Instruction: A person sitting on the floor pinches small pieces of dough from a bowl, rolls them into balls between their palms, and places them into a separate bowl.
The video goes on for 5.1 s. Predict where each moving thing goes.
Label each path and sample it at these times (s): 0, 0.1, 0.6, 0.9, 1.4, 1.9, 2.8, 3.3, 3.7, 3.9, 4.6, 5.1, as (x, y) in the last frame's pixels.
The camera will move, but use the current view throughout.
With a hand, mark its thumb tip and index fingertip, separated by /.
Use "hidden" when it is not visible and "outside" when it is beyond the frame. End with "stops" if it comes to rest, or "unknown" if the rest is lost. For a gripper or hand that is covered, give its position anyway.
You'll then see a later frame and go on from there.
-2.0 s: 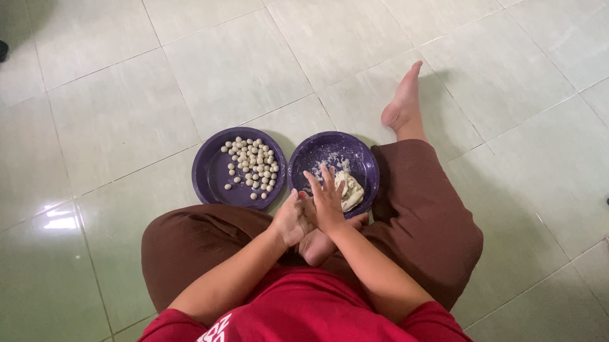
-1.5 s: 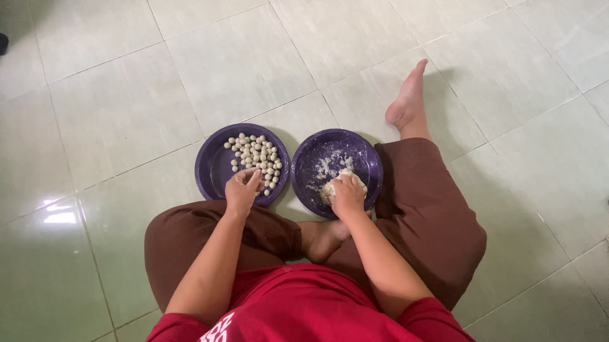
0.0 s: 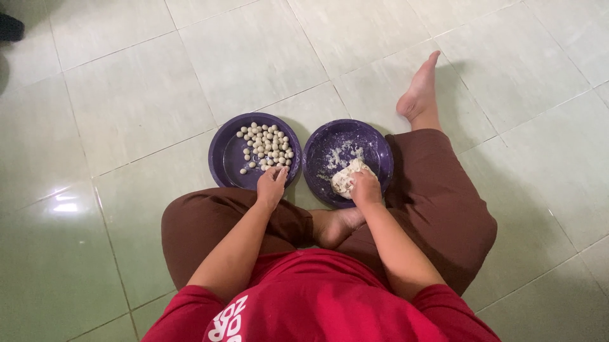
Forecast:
small dough ball: hidden hidden (357, 181) (341, 181) (315, 193) (306, 189) (308, 191) stops
left hand: (283, 170)/(285, 170) (283, 170)/(285, 170) (283, 169)/(286, 169) (294, 172)/(296, 168) (313, 193)/(315, 189) (304, 184)/(306, 183) (308, 186)/(307, 185) (311, 190)/(315, 193) (311, 192)/(316, 199) (313, 198)/(315, 199) (315, 198)/(314, 196) (313, 189)/(315, 192)
right hand: (354, 183)/(352, 179) (356, 181)/(354, 178) (359, 184)/(355, 180) (342, 187)/(342, 178) (318, 199)/(316, 193) (331, 190)/(333, 176) (351, 188)/(350, 185) (316, 200)/(314, 195) (315, 202)/(316, 196) (317, 202)/(312, 194) (316, 203)/(313, 192) (313, 195)/(313, 190)

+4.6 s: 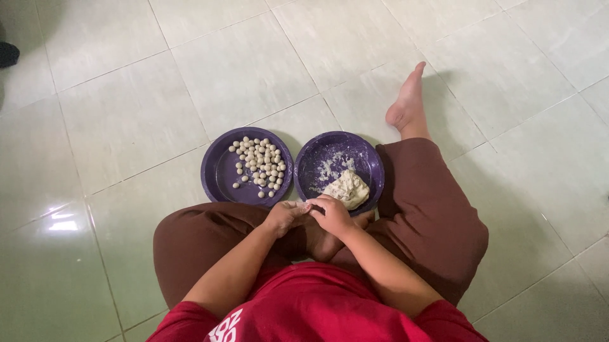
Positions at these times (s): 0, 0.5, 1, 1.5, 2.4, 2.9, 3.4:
left hand: (310, 208)/(309, 205) (307, 198)/(310, 202) (306, 199)/(305, 194) (286, 188)/(309, 192) (312, 196)/(313, 187) (294, 191)/(318, 187) (285, 185)/(307, 177)
right hand: (311, 212)/(307, 201) (308, 204)/(308, 199) (305, 211)/(305, 196) (296, 219)/(301, 219) (311, 215)/(299, 177) unknown

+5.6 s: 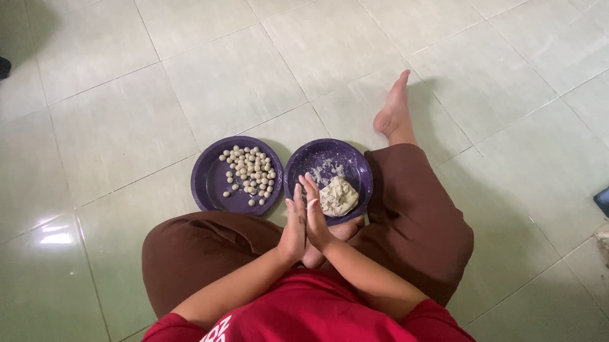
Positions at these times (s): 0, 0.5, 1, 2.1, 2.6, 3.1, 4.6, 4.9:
left hand: (292, 201)/(297, 184) (291, 196)/(296, 179) (289, 190)/(295, 175) (293, 196)/(298, 182) (286, 192)/(293, 177) (286, 190)/(290, 176) (279, 191)/(305, 191) (286, 193)/(294, 189)

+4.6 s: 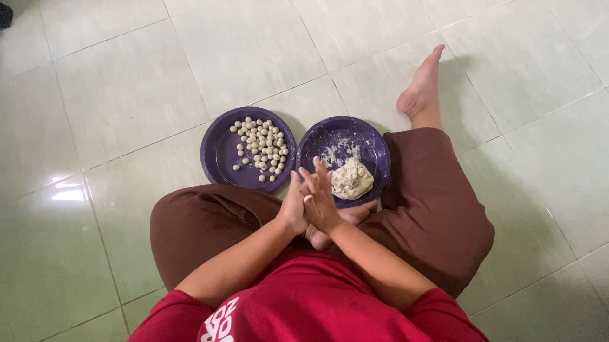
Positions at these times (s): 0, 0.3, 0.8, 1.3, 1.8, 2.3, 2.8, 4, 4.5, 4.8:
small dough ball: hidden (299, 182) (277, 181) (251, 180) stops
small piece of dough: hidden hidden hidden hidden hidden (355, 176) (331, 179) hidden hidden hidden
left hand: (289, 170)/(316, 171) (296, 173)/(305, 168) (280, 174)/(272, 162) (284, 178)/(283, 176) (278, 178)/(275, 184) (284, 184)/(279, 180) (300, 175)/(299, 174) (295, 175)/(314, 174) (280, 176)/(306, 168) (291, 176)/(301, 164)

